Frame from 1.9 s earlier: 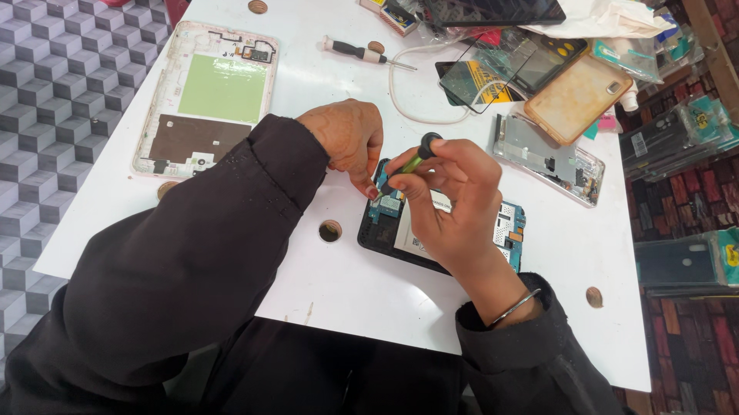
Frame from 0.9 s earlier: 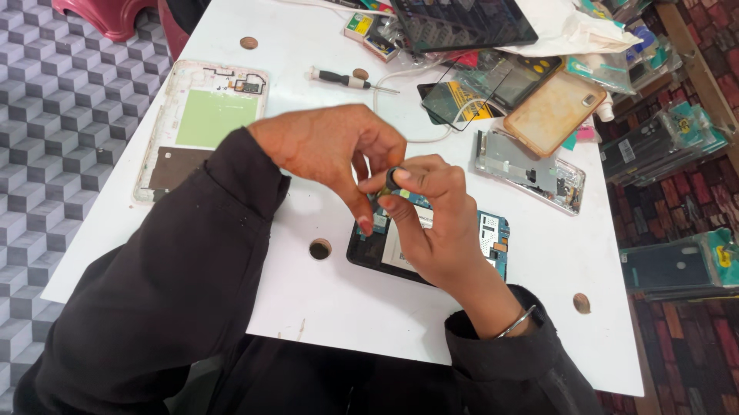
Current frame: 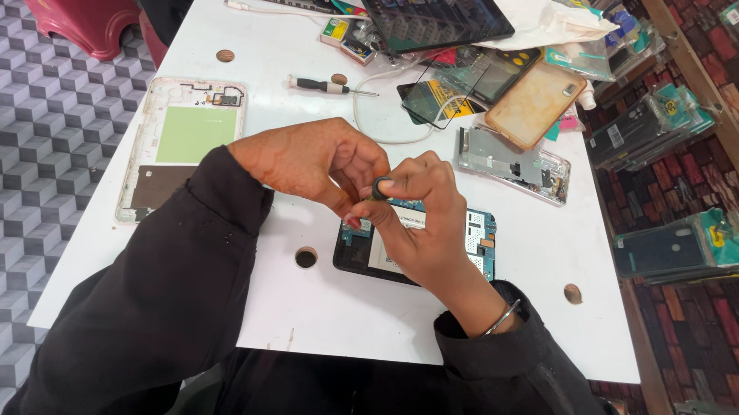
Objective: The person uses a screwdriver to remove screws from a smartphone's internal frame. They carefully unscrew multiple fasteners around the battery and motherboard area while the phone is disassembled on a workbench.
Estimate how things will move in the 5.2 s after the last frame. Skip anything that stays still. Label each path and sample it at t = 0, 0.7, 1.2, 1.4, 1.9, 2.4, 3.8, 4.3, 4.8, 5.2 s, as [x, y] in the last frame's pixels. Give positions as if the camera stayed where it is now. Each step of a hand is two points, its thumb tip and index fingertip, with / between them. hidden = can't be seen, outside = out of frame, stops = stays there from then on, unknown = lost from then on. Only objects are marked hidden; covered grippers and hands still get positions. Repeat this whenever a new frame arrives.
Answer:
left hand: [353, 227]/[377, 205] [356, 228]/[392, 193] [321, 152]/[339, 141] [286, 111]/[292, 107] [299, 124]/[310, 124] [291, 125]/[312, 127] [296, 120]/[305, 124] [309, 131]/[314, 131] [319, 134]/[334, 123] [382, 152]/[379, 150]
right hand: [358, 204]/[392, 188] [357, 208]/[392, 182] [369, 194]/[402, 171] [363, 195]/[402, 169] [380, 182]/[408, 166] [378, 184]/[406, 168] [380, 180]/[411, 164] [377, 181]/[406, 163] [364, 201]/[379, 184] [344, 214]/[387, 179]

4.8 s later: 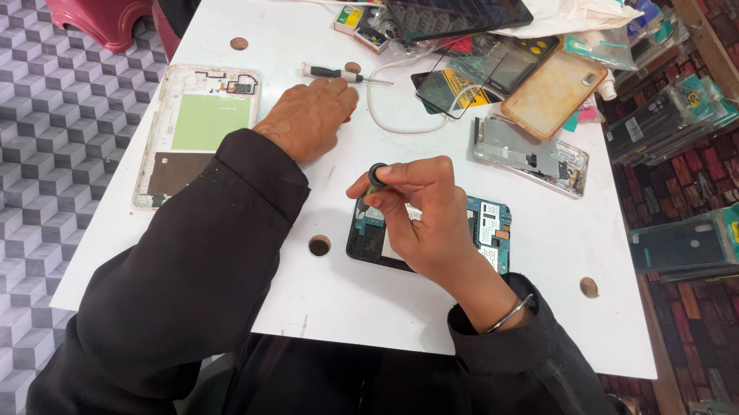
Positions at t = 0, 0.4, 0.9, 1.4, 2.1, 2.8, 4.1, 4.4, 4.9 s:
green and black screwdriver: [374, 186] [378, 184] [383, 189] [399, 187] [567, 143] [495, 173] [475, 173] [510, 154] [488, 182]
opened phone with exposed battery and blue circuit board: [427, 226] [427, 226] [427, 226] [427, 226] [430, 235] [398, 231] stops
left hand: [329, 122]/[344, 111] [392, 140]/[389, 138] [416, 165]/[422, 185] [422, 171]/[433, 188] [437, 185]/[439, 203] [433, 178]/[435, 182] [430, 168]/[432, 169] [446, 210]/[467, 167] [442, 258]/[453, 199]
right hand: [374, 188]/[389, 170] [354, 201]/[398, 165] [366, 214]/[410, 177] [368, 214]/[430, 169] [553, 143]/[568, 117] [457, 188]/[481, 140] [445, 168]/[447, 163] [487, 151]/[490, 143] [474, 192]/[473, 184]

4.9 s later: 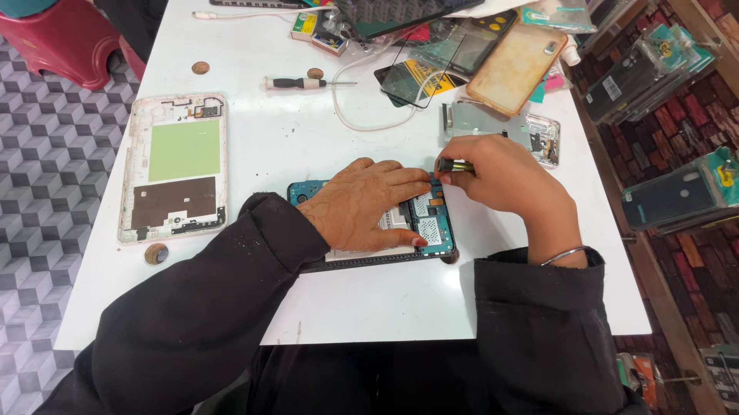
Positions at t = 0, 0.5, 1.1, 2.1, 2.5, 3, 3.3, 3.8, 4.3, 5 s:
green and black screwdriver: [458, 166] [459, 166] [459, 164] [455, 165] [457, 168] [457, 168] [454, 166] [473, 155] [476, 174] [473, 180]
right hand: [447, 179]/[445, 170] [448, 180]/[444, 169] [445, 175]/[445, 166] [444, 175]/[444, 164] [446, 178]/[444, 164] [444, 180]/[446, 164] [446, 175]/[443, 166] [461, 163]/[463, 152] [450, 181]/[463, 154] [453, 188]/[455, 153]

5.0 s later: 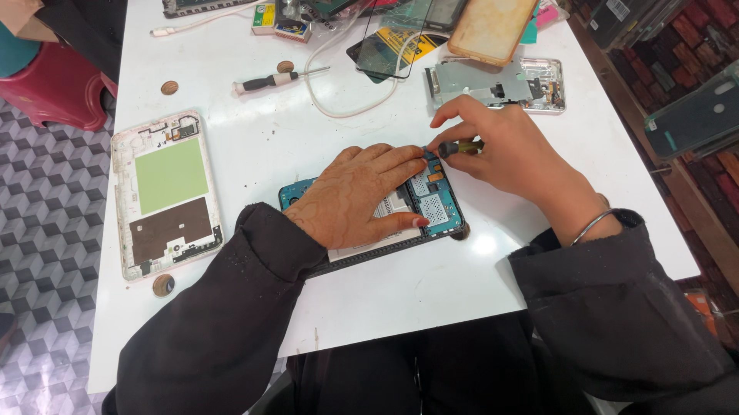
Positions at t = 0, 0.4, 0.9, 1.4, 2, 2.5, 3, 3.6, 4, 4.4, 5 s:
green and black screwdriver: [466, 148] [468, 146] [467, 138] [505, 85] [479, 100] [469, 85] outside outside [445, 89] [497, 94] [462, 107]
left hand: [423, 227]/[422, 166] [423, 227]/[422, 165] [424, 228]/[423, 164] [432, 224]/[426, 152] [434, 219]/[423, 158] [438, 222]/[424, 155] [438, 224]/[426, 159] stops
right hand: [447, 160]/[441, 122] [450, 159]/[440, 126] [435, 150]/[440, 120] [489, 86]/[480, 86] [474, 84]/[466, 84] [454, 99]/[489, 35] outside [350, 5]/outside [451, 95]/[453, 92] [479, 114]/[534, 45] [446, 145]/[473, 63]

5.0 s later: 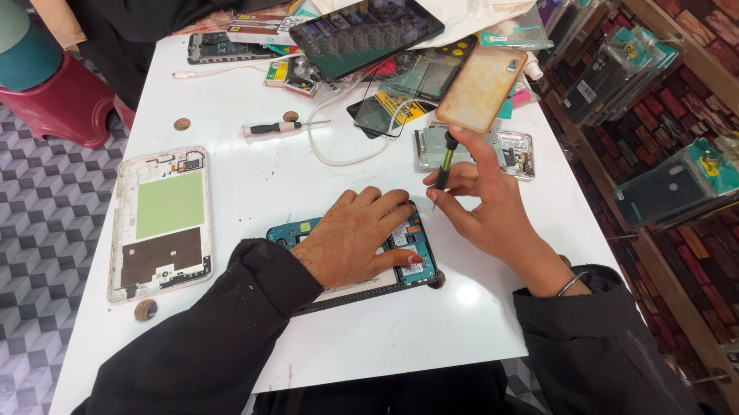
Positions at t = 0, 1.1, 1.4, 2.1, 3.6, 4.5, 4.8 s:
green and black screwdriver: [446, 164] [448, 167] [450, 167] [433, 163] [440, 178] stops
left hand: [416, 265]/[408, 214] [414, 257]/[406, 221] [415, 257]/[406, 220] [422, 211]/[407, 192] [423, 211]/[414, 210] [432, 301]/[416, 206] [430, 302]/[418, 203]
right hand: [431, 195]/[456, 130] [429, 192]/[471, 138] [429, 191]/[470, 140] [422, 179]/[449, 134] [428, 193]/[459, 161] [422, 200]/[443, 161] [428, 201]/[455, 163]

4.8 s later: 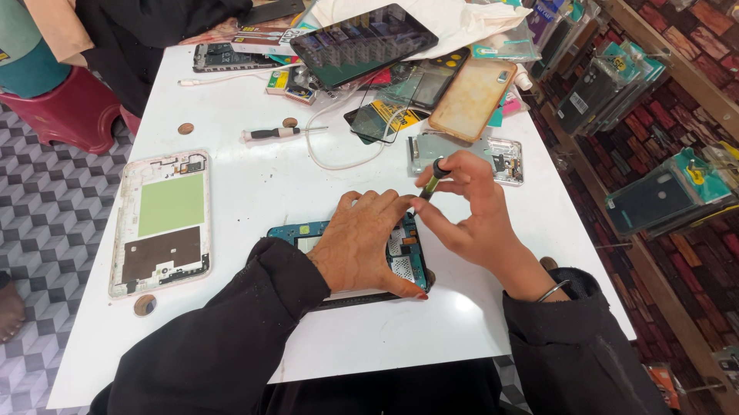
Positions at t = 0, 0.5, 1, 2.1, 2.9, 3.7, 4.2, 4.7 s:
green and black screwdriver: [431, 184] [432, 185] [430, 185] [428, 186] [431, 185] [442, 182] [353, 149] [271, 160]
left hand: [422, 304]/[412, 209] [404, 294]/[405, 224] [408, 289]/[407, 224] [417, 274]/[401, 227] [418, 271]/[401, 227] [416, 272]/[399, 231] [420, 265]/[395, 232] [391, 244]/[398, 238]
right hand: [421, 206]/[446, 169] [428, 206]/[449, 171] [426, 204]/[448, 171] [424, 196]/[439, 164] [430, 195]/[447, 165] [423, 199]/[465, 160] [345, 169]/[345, 146] [273, 170]/[266, 163]

